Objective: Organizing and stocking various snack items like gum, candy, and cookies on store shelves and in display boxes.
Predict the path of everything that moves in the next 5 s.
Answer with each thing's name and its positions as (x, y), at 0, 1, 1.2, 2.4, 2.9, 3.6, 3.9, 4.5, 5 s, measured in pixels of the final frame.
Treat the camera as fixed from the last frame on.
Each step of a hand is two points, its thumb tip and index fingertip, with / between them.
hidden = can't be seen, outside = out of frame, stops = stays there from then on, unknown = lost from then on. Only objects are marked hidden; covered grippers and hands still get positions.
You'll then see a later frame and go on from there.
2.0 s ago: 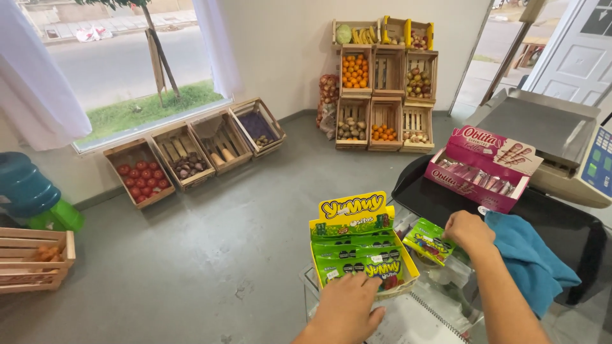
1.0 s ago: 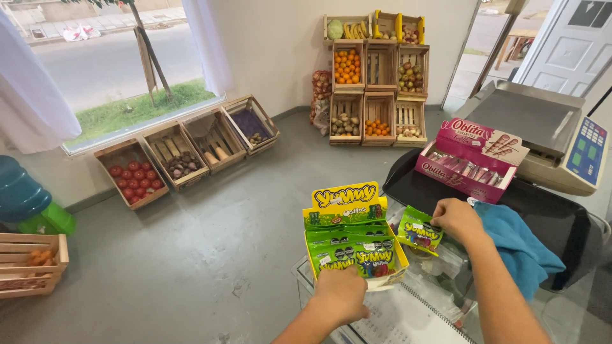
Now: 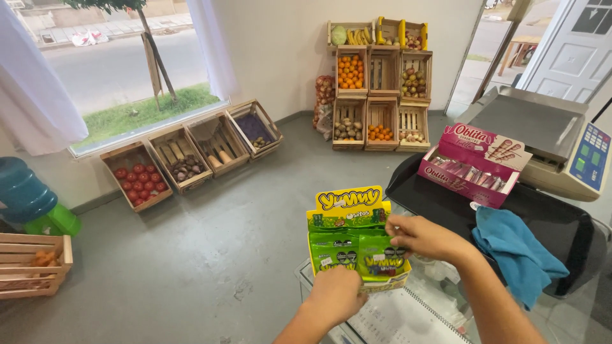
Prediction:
yellow Yummy display box: (355, 241) (355, 241) (355, 241) (359, 243) (360, 243) (217, 277) outside outside hidden
left hand: (365, 294)/(351, 295) (361, 272)/(360, 269) (371, 289)/(359, 264) (368, 245)/(374, 242) (355, 275)/(309, 247) (192, 340)/(141, 319) outside unknown
right hand: (393, 244)/(398, 242) (410, 269)/(412, 249) (401, 264)/(407, 256) (398, 288)/(400, 225) (389, 276)/(388, 228) (252, 301)/(255, 248) outside/(18, 302) outside unknown

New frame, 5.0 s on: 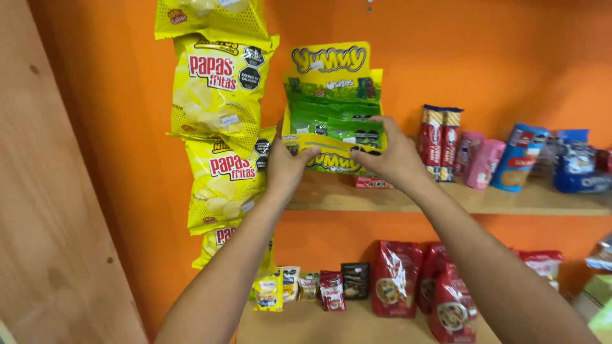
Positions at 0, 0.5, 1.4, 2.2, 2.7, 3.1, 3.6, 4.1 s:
yellow Yummy display box: (334, 113) (308, 143) (313, 146) stops
blue Vocación cookie pack: (517, 158) (517, 158) (517, 158) (517, 158) (517, 158) (540, 163) (527, 157) (534, 156)
left hand: (326, 142)/(289, 122) (294, 164)/(257, 138) (300, 171)/(270, 142) (433, 158)/(447, 131) (546, 138)/(542, 104) (560, 146)/(559, 126) (544, 143)/(539, 126) (554, 127)/(529, 115)
right hand: (350, 158)/(371, 122) (324, 167)/(339, 140) (442, 192)/(445, 181) (557, 208)/(566, 198) (562, 200)/(584, 172) (544, 191)/(563, 158) (578, 173)/(595, 151) (611, 171)/outside

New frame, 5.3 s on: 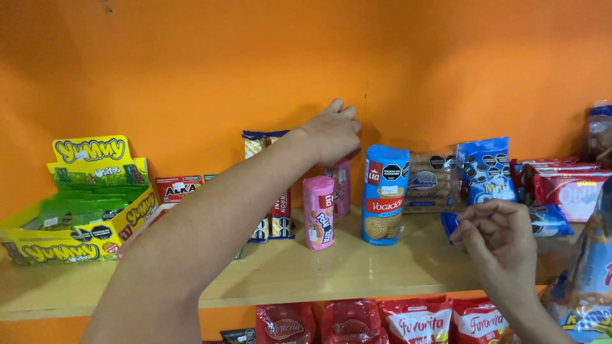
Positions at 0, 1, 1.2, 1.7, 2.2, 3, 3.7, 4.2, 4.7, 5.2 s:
pink cookie roll: (318, 213) (343, 203) stops
bunch of red turrón bars: (269, 188) (269, 188) (269, 188) (266, 186) (269, 187) (307, 180) (304, 181) stops
left hand: (334, 174)/(344, 157) (334, 198)/(347, 171) (322, 172)/(336, 147) (253, 151)/(249, 124) (260, 168)/(255, 135) (297, 163)/(291, 132) (290, 169)/(277, 120) (283, 173)/(266, 124) (283, 199)/(271, 145) (242, 182)/(242, 158)
right hand: (466, 224)/(481, 212) (464, 223)/(478, 211) (460, 218)/(479, 206) (288, 149)/(284, 119) (277, 166)/(286, 135) (316, 158)/(318, 130) (316, 161)/(318, 122) (318, 155)/(322, 114) (319, 162)/(321, 119) (316, 162)/(322, 110)

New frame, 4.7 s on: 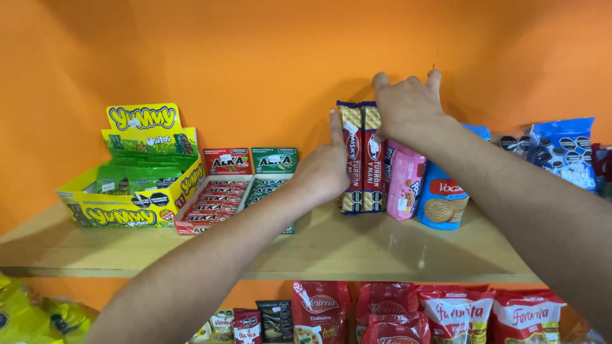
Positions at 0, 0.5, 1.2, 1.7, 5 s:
yellow Yummy display box: (137, 172) (137, 172) (137, 172) (137, 172) (179, 169)
green Alka candy box: (272, 186) (272, 186) (294, 192) (315, 196) (291, 196)
left hand: (350, 178)/(336, 120) (306, 158)/(305, 133) (303, 231)/(302, 238) (311, 236)/(316, 237) (135, 205)/(114, 192)
right hand: (380, 140)/(386, 93) (385, 140)/(396, 81) (482, 259)/(481, 241) (476, 258)/(474, 241) (488, 223)/(496, 223)

